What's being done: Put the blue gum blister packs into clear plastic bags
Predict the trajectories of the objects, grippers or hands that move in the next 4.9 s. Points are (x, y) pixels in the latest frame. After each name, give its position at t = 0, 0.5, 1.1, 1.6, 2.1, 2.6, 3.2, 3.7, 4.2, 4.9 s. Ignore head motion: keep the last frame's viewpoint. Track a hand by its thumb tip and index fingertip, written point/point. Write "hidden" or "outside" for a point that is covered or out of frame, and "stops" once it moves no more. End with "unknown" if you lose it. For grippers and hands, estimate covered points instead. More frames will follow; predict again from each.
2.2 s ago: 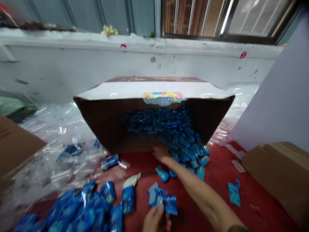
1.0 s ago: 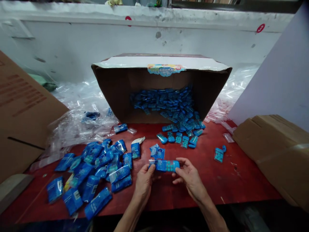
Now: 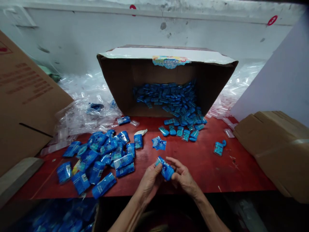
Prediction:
blue printed plastic sleeve: (165, 168) (166, 168) (157, 165) hidden hidden hidden hidden hidden hidden hidden
blue gum pack: (166, 170) (167, 169) (158, 166) hidden hidden hidden hidden hidden hidden hidden
blue printed plastic sleeve: hidden hidden hidden (158, 143) (154, 151) (157, 150) (155, 152) (154, 150) (151, 150) (155, 151)
blue gum pack: (164, 131) (164, 131) (164, 131) (164, 131) (164, 131) (164, 131) (164, 131) (164, 131) (166, 139) (169, 152)
left hand: (163, 163)/(167, 167) (165, 167)/(170, 169) (157, 167)/(160, 163) (138, 159)/(141, 156) (159, 152)/(159, 153) (160, 153)/(159, 156) (159, 151)/(159, 154) (155, 149)/(155, 151) (149, 151)/(151, 154) (152, 152)/(155, 155)
right hand: (172, 175)/(166, 159) (176, 175)/(169, 159) (165, 173)/(159, 160) (163, 144)/(162, 145) (160, 152)/(160, 149) (164, 144)/(164, 152) (160, 149)/(160, 153) (159, 139)/(162, 144) (168, 143)/(166, 137) (173, 158)/(169, 149)

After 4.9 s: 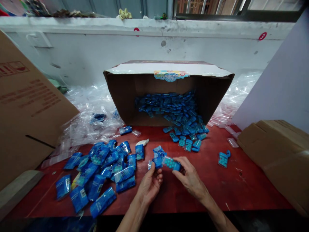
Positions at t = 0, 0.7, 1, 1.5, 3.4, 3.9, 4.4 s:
blue printed plastic sleeve: (157, 162) (157, 165) (161, 169) (162, 172) hidden hidden hidden
blue gum pack: (171, 164) (171, 168) (173, 171) (166, 178) hidden hidden hidden
left hand: (155, 164)/(157, 167) (156, 165)/(158, 169) (161, 166)/(163, 169) (161, 171)/(163, 165) unknown
right hand: (176, 171)/(172, 160) (177, 175)/(173, 165) (176, 177)/(173, 167) (172, 184)/(169, 172) unknown

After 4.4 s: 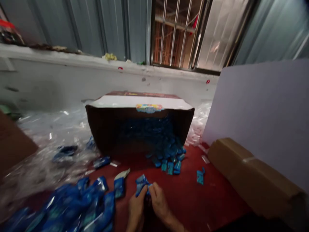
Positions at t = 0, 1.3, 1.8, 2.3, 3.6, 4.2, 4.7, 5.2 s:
blue printed plastic sleeve: (143, 188) (142, 196) (148, 200) (149, 203) (145, 207) (146, 210) (148, 213) (154, 222)
blue gum pack: (157, 162) (159, 192) (163, 184) (159, 185) (159, 207) (160, 212) (156, 221) (157, 227)
left hand: (147, 187)/(146, 190) (139, 195)/(141, 199) (148, 199)/(149, 202) (142, 202)/(144, 206) (140, 206)/(142, 206) (140, 207)/(141, 209) (148, 211)/(150, 209) (153, 221)/(157, 212)
right hand: (151, 186)/(149, 194) (160, 199)/(157, 190) (153, 194)/(152, 186) (157, 192)/(156, 182) (163, 214)/(159, 206) (163, 219)/(159, 209) (159, 229)/(153, 218) outside/(151, 205)

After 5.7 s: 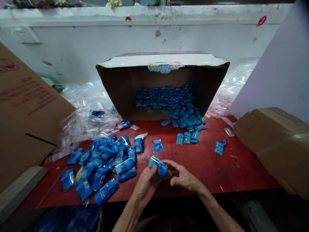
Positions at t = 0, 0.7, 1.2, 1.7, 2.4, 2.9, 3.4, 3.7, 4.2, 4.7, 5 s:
blue printed plastic sleeve: (157, 146) (159, 146) (161, 157) (161, 157) (160, 158) (164, 155) (164, 153) (167, 158) (164, 159) (157, 156) (158, 158)
blue gum pack: (180, 139) (180, 139) (180, 139) (180, 139) (180, 139) (180, 139) (180, 139) (180, 139) (179, 139) (170, 146) (167, 157)
left hand: (155, 164)/(159, 162) (131, 151)/(137, 148) (162, 155)/(162, 156) (160, 155)/(161, 159) (163, 157)/(164, 157) (166, 155)/(167, 156) (164, 154)/(166, 157) (165, 156)/(167, 160) (159, 156)/(160, 161) (153, 156)/(154, 160) (154, 157)/(157, 158)
right hand: (167, 182)/(162, 163) (163, 147)/(163, 148) (164, 159)/(163, 143) (166, 156)/(168, 161) (164, 156)/(163, 156) (167, 153)/(166, 154) (165, 154)/(166, 154) (168, 154)/(168, 159) (182, 141)/(177, 135) (173, 150)/(168, 144) (172, 160)/(167, 151)

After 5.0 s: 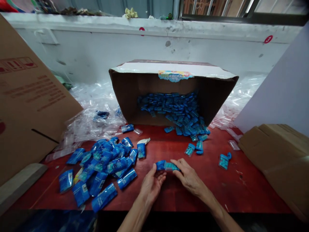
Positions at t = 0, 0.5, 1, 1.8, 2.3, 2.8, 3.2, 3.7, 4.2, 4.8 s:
blue printed plastic sleeve: (161, 166) (161, 165) (160, 166) (160, 168) (166, 169) (169, 172) (169, 172) (169, 173) (168, 173) (170, 175)
blue gum pack: (171, 166) (173, 166) (171, 170) (167, 177) (171, 175) (170, 175) (171, 174) (171, 175) (169, 175) (171, 176)
left hand: (157, 164)/(159, 166) (158, 164)/(159, 164) (157, 165)/(159, 165) (163, 169)/(163, 168) (168, 171)/(170, 171) (169, 176)/(174, 172) (171, 175)/(175, 172) (172, 176)/(178, 172) (171, 175)/(176, 175) (172, 179)/(178, 175)
right hand: (176, 170)/(171, 160) (174, 171)/(173, 160) (172, 175)/(172, 163) (170, 182)/(166, 170) (174, 177)/(173, 165) (178, 183)/(169, 164) (177, 178)/(172, 166) (177, 183)/(173, 163) (176, 183)/(171, 166) (179, 185)/(173, 167)

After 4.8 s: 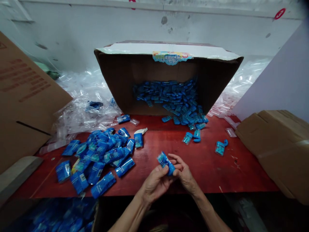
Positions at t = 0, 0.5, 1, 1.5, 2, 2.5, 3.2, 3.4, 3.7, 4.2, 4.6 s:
blue printed plastic sleeve: (166, 163) (165, 162) (165, 163) (165, 163) (163, 165) (153, 161) hidden hidden hidden hidden hidden
blue gum pack: (167, 164) (166, 163) (166, 164) (166, 164) (163, 165) (154, 161) hidden hidden hidden hidden hidden
pile of sleeved blue gum packs: (97, 159) (97, 159) (97, 159) (97, 159) (97, 159) (97, 159) (77, 173) (53, 189) (44, 204) (37, 190) (6, 230)
left hand: (168, 167)/(174, 162) (168, 165)/(174, 163) (167, 165)/(173, 165) (168, 166)/(174, 165) (166, 167)/(172, 170) (155, 164)/(165, 169) (82, 165)/(82, 154) (36, 204)/(37, 191) outside/(17, 230) (25, 200)/(29, 190) outside/(5, 224)
right hand: (175, 172)/(169, 155) (173, 171)/(169, 156) (174, 168)/(169, 159) (174, 168)/(170, 158) (166, 178)/(166, 160) (157, 169)/(155, 161) (97, 181)/(97, 164) (61, 216)/(58, 195) outside (60, 186)/(55, 174) (38, 227)/(30, 215)

